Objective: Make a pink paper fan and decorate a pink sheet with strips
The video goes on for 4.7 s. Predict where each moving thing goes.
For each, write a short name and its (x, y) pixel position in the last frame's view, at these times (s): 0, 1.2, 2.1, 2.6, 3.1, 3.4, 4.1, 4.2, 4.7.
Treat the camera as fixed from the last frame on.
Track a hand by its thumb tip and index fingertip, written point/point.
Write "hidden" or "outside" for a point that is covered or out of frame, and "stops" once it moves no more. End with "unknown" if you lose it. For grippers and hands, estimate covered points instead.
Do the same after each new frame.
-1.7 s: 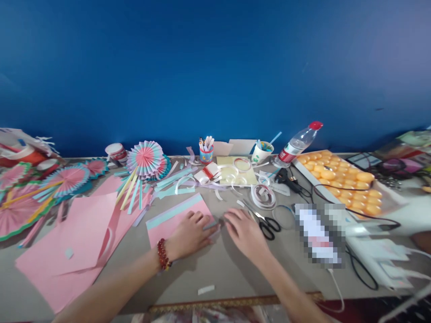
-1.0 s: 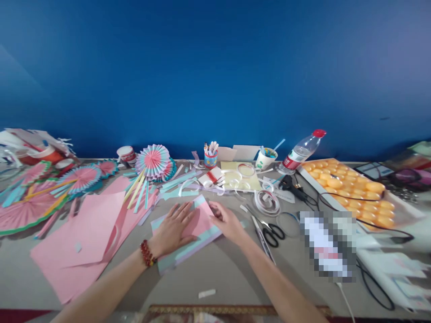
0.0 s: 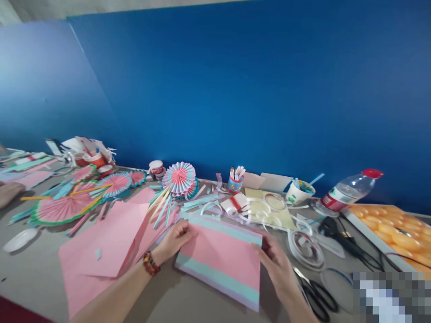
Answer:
pink paper sheet with blue and purple edge strips: (221, 257) (213, 273) (221, 260) (225, 249) (207, 253) (210, 266) (212, 263) (212, 262) (210, 258)
left hand: (196, 231)/(187, 236) (207, 248)/(207, 230) (192, 238)/(187, 228) (210, 216)/(205, 214) (210, 199)/(205, 203) (217, 213)/(217, 215) (205, 301)/(202, 308) (206, 300)/(201, 309) (206, 297)/(200, 304)

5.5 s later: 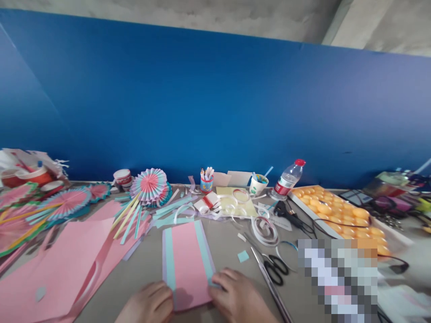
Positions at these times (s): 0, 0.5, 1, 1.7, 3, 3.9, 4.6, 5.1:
left hand: (169, 301)/(167, 315) (163, 307)/(168, 316) (159, 313)/(164, 321) (160, 304)/(164, 313) (159, 304)/(160, 310) stops
right hand: (215, 300)/(213, 295) (223, 305)/(216, 305) (226, 310)/(219, 317) (221, 301)/(220, 310) (219, 298)/(221, 302) (218, 293)/(221, 301) stops

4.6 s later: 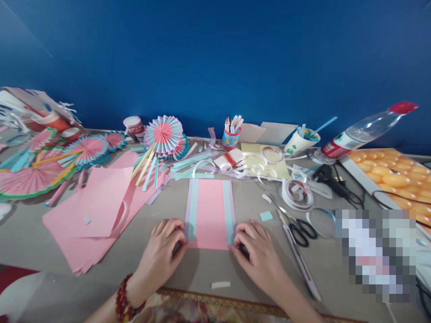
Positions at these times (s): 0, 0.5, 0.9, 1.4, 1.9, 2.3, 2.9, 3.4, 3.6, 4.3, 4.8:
left hand: (182, 241)/(182, 245) (182, 240)/(182, 245) (181, 240)/(182, 241) (179, 239)/(187, 227) (179, 249)/(211, 247) (176, 248)/(210, 247) (190, 277)/(209, 255) (199, 301)/(217, 255) (198, 309)/(216, 256) (185, 300)/(199, 254) (173, 280)/(182, 249)
right hand: (237, 243)/(239, 249) (237, 243)/(240, 249) (236, 243)/(241, 250) (239, 244)/(236, 243) (245, 248)/(225, 245) (237, 249)/(218, 249) (233, 250)/(216, 246) (221, 260)/(213, 246) (245, 260)/(231, 245) (245, 265)/(232, 252) (218, 255)/(213, 249)

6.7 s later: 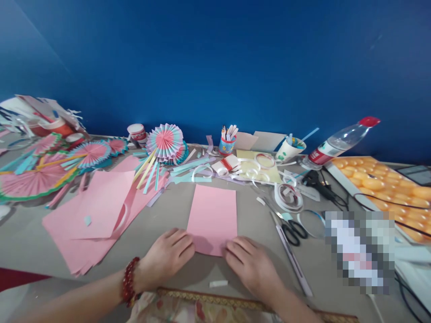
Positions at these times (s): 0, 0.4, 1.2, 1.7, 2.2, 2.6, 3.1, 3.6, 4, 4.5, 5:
left hand: (190, 250)/(192, 251) (190, 244)/(190, 249) (192, 232)/(188, 240) (195, 225)/(189, 230) (193, 226)/(188, 231) stops
right hand: (229, 255)/(223, 256) (232, 252)/(232, 257) (222, 240)/(223, 245) (222, 234)/(222, 236) (221, 235)/(223, 237) (220, 236)/(223, 237) (220, 236)/(222, 238) (220, 237)/(224, 239) (227, 241)/(228, 242) (236, 240)/(236, 243) (236, 240)/(236, 244)

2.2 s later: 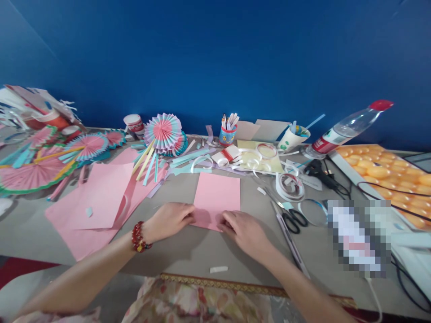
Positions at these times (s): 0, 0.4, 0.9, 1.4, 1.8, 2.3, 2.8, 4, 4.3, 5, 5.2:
left hand: (194, 216)/(189, 220) (194, 217)/(189, 222) (193, 218)/(188, 222) (193, 218)/(188, 221) (193, 218)/(189, 221) (193, 218)/(188, 221) (193, 219)/(188, 220) (195, 230)/(215, 228) (182, 242)/(204, 226) (182, 248)/(198, 226) (182, 255)/(199, 228)
right hand: (221, 224)/(223, 226) (220, 225)/(223, 226) (220, 224)/(222, 226) (221, 225)/(224, 227) (227, 229)/(229, 230) (236, 228)/(236, 231) (236, 228)/(236, 232) (234, 236)/(221, 231) (235, 236)/(222, 232) (248, 242)/(235, 234) (225, 236)/(223, 232)

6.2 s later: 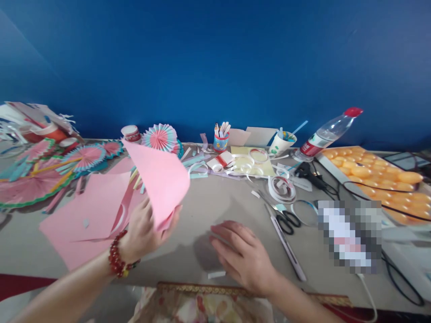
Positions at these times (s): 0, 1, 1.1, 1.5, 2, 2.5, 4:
pink paper sheet with blue and purple edge strips: (162, 178) (208, 213) (208, 212) (207, 211) stops
left hand: (177, 213)/(186, 201) (191, 239)/(192, 241) (191, 239)/(192, 241) (189, 233)/(187, 236) (189, 224)/(186, 230) stops
right hand: (223, 248)/(211, 243) (233, 241)/(230, 246) (232, 241)/(230, 245) (221, 234)/(221, 237) (219, 227)/(221, 230) stops

